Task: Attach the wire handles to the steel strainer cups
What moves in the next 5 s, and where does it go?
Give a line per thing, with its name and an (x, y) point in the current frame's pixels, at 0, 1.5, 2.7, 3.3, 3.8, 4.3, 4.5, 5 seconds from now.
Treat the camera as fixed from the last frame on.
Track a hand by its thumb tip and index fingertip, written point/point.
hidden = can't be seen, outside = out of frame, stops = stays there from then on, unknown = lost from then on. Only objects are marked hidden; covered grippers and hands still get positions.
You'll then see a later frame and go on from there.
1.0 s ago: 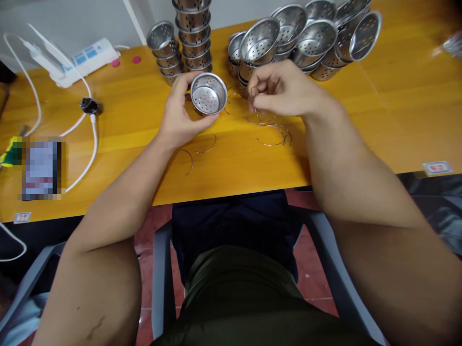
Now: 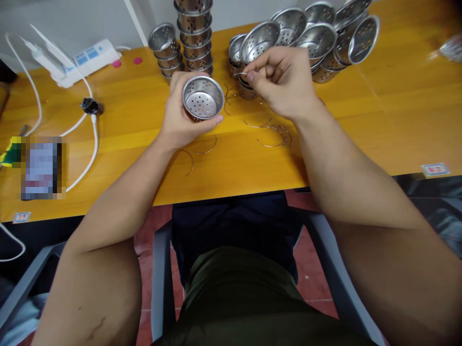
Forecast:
perforated steel strainer cup: hidden (220, 108) (211, 105) (207, 102) (258, 61) (289, 69) (287, 68) (286, 76)
curved wire handle: (239, 76) (221, 105) (214, 109) (209, 110) hidden hidden hidden hidden
right hand: (232, 82)/(244, 80) (205, 112)/(205, 99) (220, 116)/(222, 109) (215, 117)/(211, 113) (276, 75)/(268, 69) (303, 85)/(296, 77) (301, 94)/(291, 81) (302, 49)/(313, 53)

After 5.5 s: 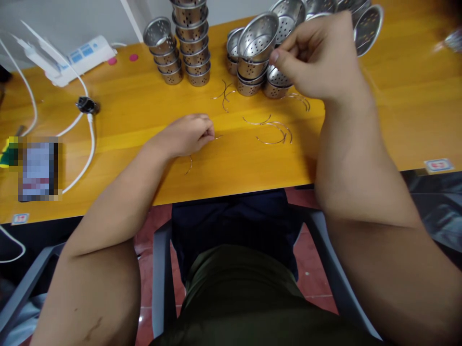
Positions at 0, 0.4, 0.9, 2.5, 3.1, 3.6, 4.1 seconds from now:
perforated steel strainer cup: (159, 35) (159, 35) (159, 35) hidden (144, 63) (145, 59) (148, 59)
perforated steel strainer cup: (165, 58) (165, 58) (165, 58) hidden (154, 78) stops
perforated steel strainer cup: (168, 68) (168, 68) (168, 68) hidden (162, 86) stops
perforated steel strainer cup: (172, 78) (172, 78) (172, 78) hidden (165, 100) stops
curved wire handle: (214, 138) (209, 139) (205, 138) (210, 129) stops
left hand: (205, 138)/(210, 142) (205, 121)/(210, 116) (173, 94)/(152, 38) unknown
right hand: (274, 63)/(274, 69) (239, 91)/(245, 89) (220, 138)/(218, 139) (222, 138)/(227, 134) (236, 137)/(234, 136) (232, 138)/(236, 135) (231, 139)/(235, 135)

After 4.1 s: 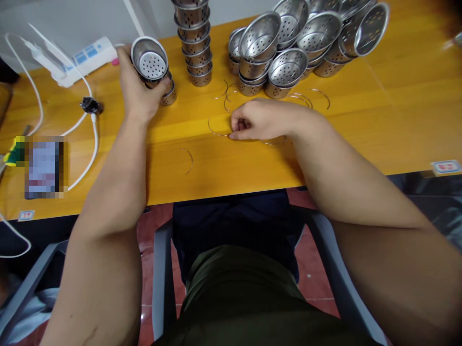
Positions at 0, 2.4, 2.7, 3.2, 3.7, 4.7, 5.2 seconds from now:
perforated steel strainer cup: (150, 60) hidden (202, 81) (221, 92) (223, 86) (237, 75) (217, 91)
perforated steel strainer cup: (157, 82) hidden (200, 104) (208, 99) (205, 100) (180, 87) (173, 80)
perforated steel strainer cup: (166, 87) hidden (192, 111) (200, 108) (195, 111) (183, 99) (171, 94)
perforated steel strainer cup: (168, 98) hidden (153, 83) stops
right hand: (232, 139)/(236, 135) (227, 139)/(237, 135) (208, 118)/(212, 93) (200, 133)/(202, 105) (203, 129)/(208, 108) (219, 108)/(218, 55) (207, 121)/(207, 71)

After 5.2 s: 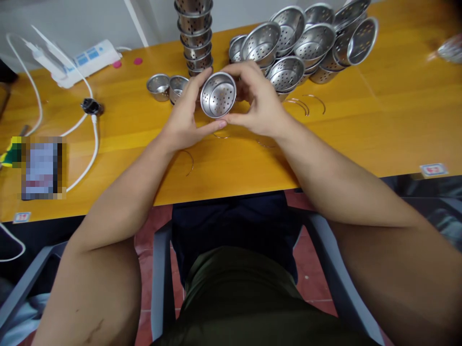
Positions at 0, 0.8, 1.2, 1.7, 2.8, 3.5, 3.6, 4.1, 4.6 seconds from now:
perforated steel strainer cup: (218, 95) (213, 95) (209, 99) (208, 100) (217, 110) (215, 103) (215, 103) (217, 108) (217, 109)
curved wire handle: (219, 136) (219, 134) (223, 132) (227, 104) hidden (239, 77) (238, 85) (221, 96) (218, 98)
left hand: (219, 133)/(210, 72) (220, 127)/(205, 79) (215, 125)/(206, 79) (200, 105)/(206, 93) (212, 132)/(211, 102) (208, 131)/(208, 90) (210, 131)/(207, 91) (219, 132)/(208, 99) (222, 134)/(213, 97)
right hand: (208, 124)/(208, 75) (240, 141)/(235, 142) (235, 146)/(240, 144) (240, 124)/(243, 115) (204, 128)/(199, 93) (243, 71)/(241, 71) (236, 75)/(243, 65) (217, 99)/(227, 103) (212, 100)/(224, 100)

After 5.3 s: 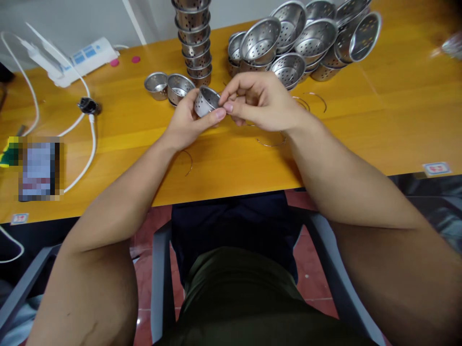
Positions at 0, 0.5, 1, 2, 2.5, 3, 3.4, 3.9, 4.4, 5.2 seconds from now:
perforated steel strainer cup: (207, 103) (207, 102) (205, 98) (313, 8) (301, 10) (292, 12) stops
perforated steel strainer cup: (180, 86) (180, 86) (180, 86) (180, 86) (180, 86) (177, 88) (174, 81) (188, 79) (199, 81) (189, 89)
curved wire handle: (251, 124) (251, 124) (251, 124) (251, 124) (251, 124) (251, 124) (251, 124) (245, 123) (243, 123) (229, 102)
left hand: (221, 115)/(210, 104) (223, 123)/(209, 96) (221, 115)/(205, 92) (209, 120)/(202, 82) (205, 115)/(196, 75) (185, 108)/(156, 58) (190, 101)/(159, 65) (205, 103)/(173, 56) (210, 109)/(190, 66) (209, 119)/(184, 71)
right hand: (219, 109)/(220, 108) (209, 112)/(222, 108) (209, 102)/(220, 93) (269, 41)/(271, 27) unknown

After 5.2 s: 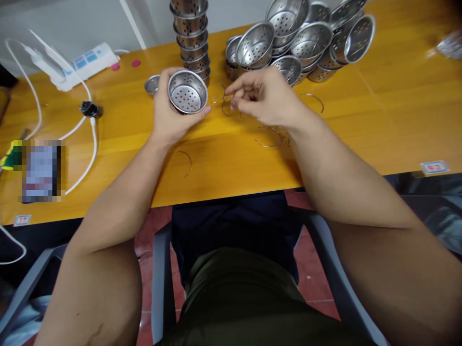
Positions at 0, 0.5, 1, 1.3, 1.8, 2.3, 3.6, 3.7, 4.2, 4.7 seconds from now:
perforated steel strainer cup: (188, 92) (205, 103) (207, 107) (211, 109) (212, 109) (214, 108) (212, 114) (212, 114) (212, 116) (218, 119)
curved wire handle: (227, 104) (226, 89) (227, 91) (221, 83) (220, 87) (221, 87) (208, 107) (208, 107) (209, 110) (216, 123)
left hand: (208, 120)/(183, 74) (212, 131)/(203, 88) (218, 128)/(204, 92) (223, 128)/(208, 95) (223, 129)/(210, 93) (229, 129)/(212, 94) (233, 125)/(216, 109) (231, 123)/(216, 110) (229, 135)/(219, 110) (230, 150)/(220, 110)
right hand: (225, 109)/(225, 99) (226, 90)/(230, 91) (224, 77)/(224, 79) (224, 74)/(221, 79) (226, 78)/(220, 83) (215, 76)/(217, 81) (197, 111)/(209, 103) (198, 110)/(209, 104) (214, 124)/(221, 108) (213, 127)/(223, 120)

